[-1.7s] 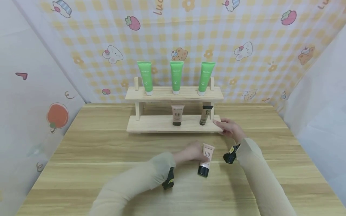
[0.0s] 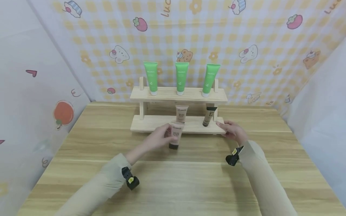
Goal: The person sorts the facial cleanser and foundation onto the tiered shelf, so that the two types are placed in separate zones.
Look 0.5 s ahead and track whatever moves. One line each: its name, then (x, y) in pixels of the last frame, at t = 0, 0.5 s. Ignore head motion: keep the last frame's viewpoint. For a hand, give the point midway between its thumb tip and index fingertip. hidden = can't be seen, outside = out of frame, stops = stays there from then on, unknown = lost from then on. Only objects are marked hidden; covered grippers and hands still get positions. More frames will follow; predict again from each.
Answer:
pink BB cream tube with black cap: (176, 135) (156, 115)
left hand: (174, 136) (154, 115)

